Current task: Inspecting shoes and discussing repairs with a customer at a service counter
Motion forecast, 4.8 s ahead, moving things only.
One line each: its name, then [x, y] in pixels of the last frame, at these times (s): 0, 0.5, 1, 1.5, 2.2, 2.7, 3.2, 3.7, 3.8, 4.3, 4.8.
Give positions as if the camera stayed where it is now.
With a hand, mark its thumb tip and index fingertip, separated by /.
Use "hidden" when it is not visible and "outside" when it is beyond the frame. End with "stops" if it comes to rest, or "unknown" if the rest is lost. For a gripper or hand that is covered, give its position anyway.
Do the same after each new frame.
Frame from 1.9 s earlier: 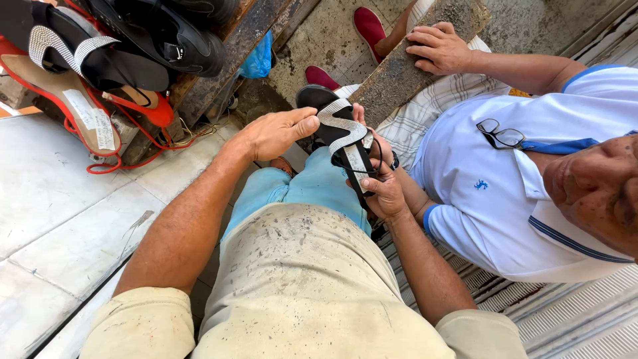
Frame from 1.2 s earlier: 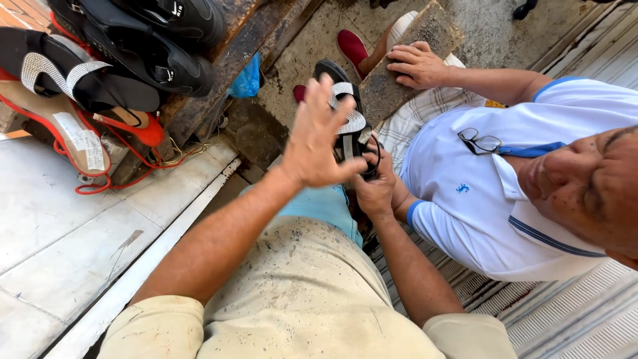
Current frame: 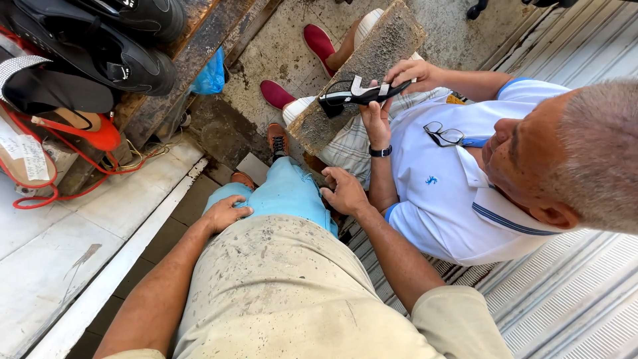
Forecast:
black Nike sneaker: [100, 52] [100, 52] [100, 52] [100, 52] [80, 19] outside [316, 120] [342, 158] [342, 159] [346, 169] [347, 157]
black Nike sneaker: [130, 15] [130, 15] [130, 15] [130, 15] outside outside [277, 148] [311, 181] [310, 181] [311, 189] [298, 142]
left hand: [253, 209]/[245, 199] [245, 220]/[240, 210] [244, 227]/[244, 226] [232, 205]/[227, 195] [211, 245]/[205, 239] [218, 239]/[209, 228] [245, 196]/[244, 177] [306, 141]/[335, 120] [309, 137]/[331, 115] [328, 137]/[328, 139] [339, 165]/[338, 142]
right hand: [324, 188]/[324, 170] [319, 156]/[336, 122] [323, 133]/[343, 107] [251, 132]/[244, 99] [169, 79]/[149, 43] [161, 60]/[162, 24] [366, 141]/[332, 157] [371, 177]/[344, 179] [372, 180]/[345, 182] [384, 113]/[361, 112] [372, 177]/[350, 171]

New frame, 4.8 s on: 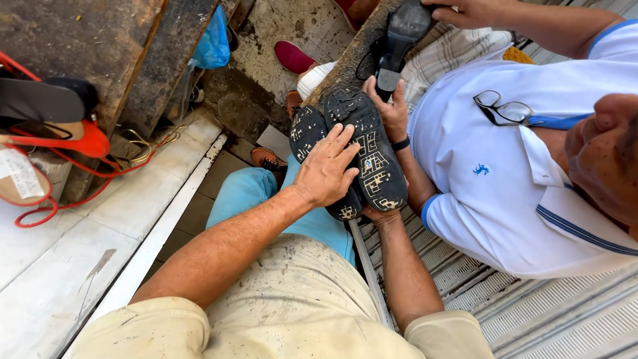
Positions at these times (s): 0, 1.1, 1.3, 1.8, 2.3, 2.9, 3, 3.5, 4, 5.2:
black Nike sneaker: [369, 152] [313, 134] [318, 146] outside [121, 50] stops
black Nike sneaker: [311, 140] [264, 176] [267, 187] outside [296, 15] [315, 175] [321, 174] [330, 168] [332, 171] [331, 173]
left hand: [356, 171]/[356, 144] [259, 185]/[252, 167] [260, 171]/[240, 148] [239, 195]/[226, 180] [256, 188]/[233, 161] [307, 147]/[301, 101] [315, 146]/[311, 101] [323, 124]/[321, 123] [327, 125]/[325, 125] [322, 144]/[323, 139]
right hand: [398, 177]/[373, 169] [324, 173]/[314, 159] [335, 195]/[324, 159] [143, 110]/[143, 57] [352, 52]/[341, 44] [348, 181]/[346, 144] [339, 185]/[333, 142] [316, 182]/[333, 167] stops

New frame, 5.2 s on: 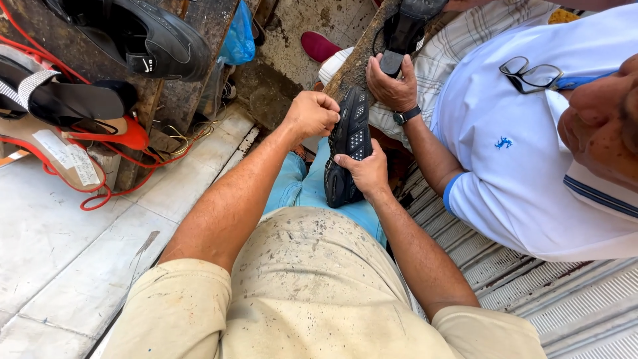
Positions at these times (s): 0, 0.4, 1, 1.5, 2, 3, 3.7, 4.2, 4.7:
left hand: [337, 117]/[339, 112] [326, 150]/[341, 123] [339, 151]/[342, 118] [342, 115]/[342, 113] [338, 116]/[339, 115] [332, 134]/[334, 131] [334, 188]/[335, 139] [331, 185]/[341, 141] [303, 167]/[308, 130]
right hand: [334, 158]/[354, 146] [335, 155]/[354, 145] [341, 155]/[356, 147] [337, 159]/[355, 148] [336, 159]/[353, 149] [336, 159]/[353, 148] [335, 158]/[354, 146] [332, 153]/[351, 145] [334, 144]/[352, 133]

